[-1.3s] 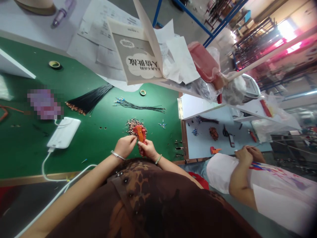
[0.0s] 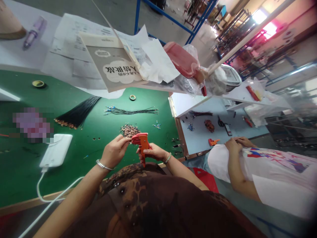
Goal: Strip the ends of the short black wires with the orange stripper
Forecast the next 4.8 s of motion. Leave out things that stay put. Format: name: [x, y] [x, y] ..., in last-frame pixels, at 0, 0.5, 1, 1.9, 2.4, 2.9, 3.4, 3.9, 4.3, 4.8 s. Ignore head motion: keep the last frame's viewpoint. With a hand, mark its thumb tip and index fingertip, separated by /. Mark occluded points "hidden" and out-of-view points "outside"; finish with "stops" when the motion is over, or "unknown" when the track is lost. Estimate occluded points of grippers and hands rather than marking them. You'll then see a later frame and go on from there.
orange wire stripper: [143, 143] [144, 143] [143, 141] [143, 143] [143, 142] [145, 143] [147, 156] stops
short black wire with blue tip: [128, 139] [128, 141] [126, 141] [127, 140] [127, 140] [125, 143] [130, 146] [124, 154] [125, 153] [124, 148]
left hand: [129, 142]/[131, 141] [130, 143]/[131, 141] [128, 142]/[129, 144] [128, 143]/[129, 141] [127, 143]/[129, 141] [127, 145]/[127, 146] [130, 148]/[130, 149] [124, 157]/[125, 157] [125, 155]/[126, 155] [124, 150]/[124, 150]
right hand: [144, 152]/[137, 153] [143, 148]/[142, 153] [140, 148]/[142, 152] [145, 148]/[139, 153] [141, 147]/[140, 153] [144, 151]/[144, 150] [139, 144]/[138, 148] [144, 134]/[145, 141] [140, 135]/[138, 135] [152, 162]/[151, 149]

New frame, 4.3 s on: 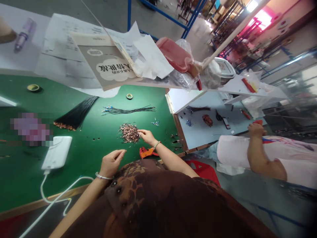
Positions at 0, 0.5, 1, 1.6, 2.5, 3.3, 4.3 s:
orange wire stripper: [148, 152] [149, 153] [149, 140] [141, 142] [141, 140] stops
short black wire with blue tip: [124, 151] [123, 146] [125, 142] [126, 142] [123, 141] stops
left hand: [125, 153]/[125, 153] [123, 147]/[123, 148] [125, 145]/[125, 143] [126, 145]/[128, 143] [122, 144]/[125, 142] [123, 143]/[124, 143] [124, 145]/[125, 145]
right hand: [139, 133]/[137, 133] [152, 158]/[150, 146] [151, 154]/[144, 148] [146, 155]/[138, 152] [145, 148]/[142, 152] [148, 148]/[138, 146] [144, 141]/[140, 150]

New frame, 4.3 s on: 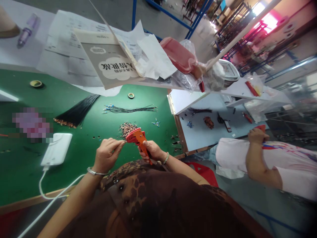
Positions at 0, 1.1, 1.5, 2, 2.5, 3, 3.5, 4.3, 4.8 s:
orange wire stripper: [140, 140] [149, 152] [149, 152] [149, 152] [145, 153] [145, 143] [130, 147] [124, 142] [124, 138]
short black wire with blue tip: [123, 141] [128, 146] [128, 152] [120, 152] [118, 147] [114, 142] [118, 142] [129, 142] [130, 143]
left hand: [124, 144]/[125, 144] [128, 149]/[129, 149] [127, 154]/[128, 154] [121, 154]/[121, 154] [117, 148]/[118, 148] [114, 144]/[115, 143] [118, 144]/[119, 144] [130, 145]/[130, 145] [132, 145]/[132, 148]
right hand: [144, 141]/[140, 150] [131, 142]/[134, 147] [132, 143]/[138, 148] [132, 134]/[132, 132] [154, 160]/[150, 148] [149, 153]/[145, 148] [135, 158]/[130, 147] [132, 154]/[131, 147] [131, 149]/[134, 149]

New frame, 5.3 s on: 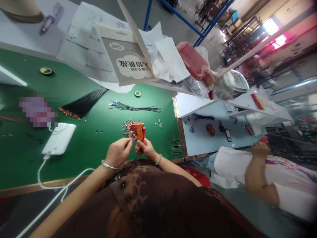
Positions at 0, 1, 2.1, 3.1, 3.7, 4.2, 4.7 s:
orange wire stripper: [140, 134] [144, 140] stops
short black wire with blue tip: [132, 139] [127, 136] [125, 139] [126, 137] stops
left hand: [132, 142]/[133, 142] [127, 139]/[129, 139] [125, 139]/[126, 142] [126, 140]/[128, 140] [127, 140]/[129, 139] [127, 141]/[128, 140] [129, 141]/[129, 142]
right hand: [139, 141]/[137, 142] [145, 151]/[135, 149] [139, 145]/[137, 147] [144, 144]/[139, 149] [146, 145]/[139, 150] stops

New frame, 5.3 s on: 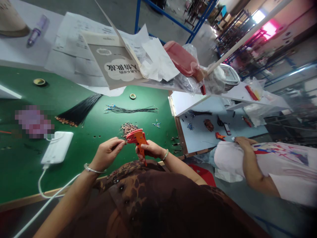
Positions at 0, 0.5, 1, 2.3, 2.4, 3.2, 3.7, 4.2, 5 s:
orange wire stripper: [140, 141] [140, 142] [141, 139] [144, 153] [144, 153] [144, 153] [145, 147] [143, 144] [142, 142]
short black wire with blue tip: [124, 141] [124, 142] [123, 143] [126, 144] [128, 145] [121, 154] [125, 146] [126, 143] [126, 142]
left hand: [125, 144]/[125, 146] [126, 144]/[124, 148] [124, 144]/[123, 147] [126, 148]/[127, 145] [127, 149]/[129, 146] [121, 155]/[121, 157] [126, 148]/[125, 148] [127, 145]/[127, 145] [128, 144]/[128, 145]
right hand: [142, 146]/[137, 152] [140, 147]/[139, 153] [143, 146]/[138, 148] [137, 147]/[136, 148] [134, 145]/[134, 149] [145, 141]/[144, 136] [149, 153]/[147, 149] [145, 157]/[136, 153] [141, 151]/[138, 156]

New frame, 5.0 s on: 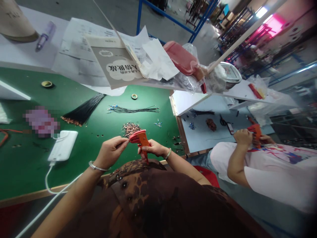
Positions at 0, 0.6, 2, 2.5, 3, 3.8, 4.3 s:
orange wire stripper: [143, 140] [143, 139] [146, 153] [145, 153] [144, 146] [136, 139] [137, 136]
short black wire with blue tip: [127, 139] [127, 139] [120, 150] [119, 150] [125, 143] [129, 142] [130, 140]
left hand: [129, 142]/[129, 143] [129, 142]/[129, 143] [121, 152]/[121, 152] [119, 150]/[119, 151] [126, 144]/[125, 144] [130, 143]/[131, 143] [132, 143]/[131, 147]
right hand: [142, 149]/[139, 154] [141, 147]/[140, 150] [144, 128]/[145, 136] [148, 152]/[149, 141] [148, 154]/[147, 149] [134, 153]/[132, 147] [132, 149]/[133, 145]

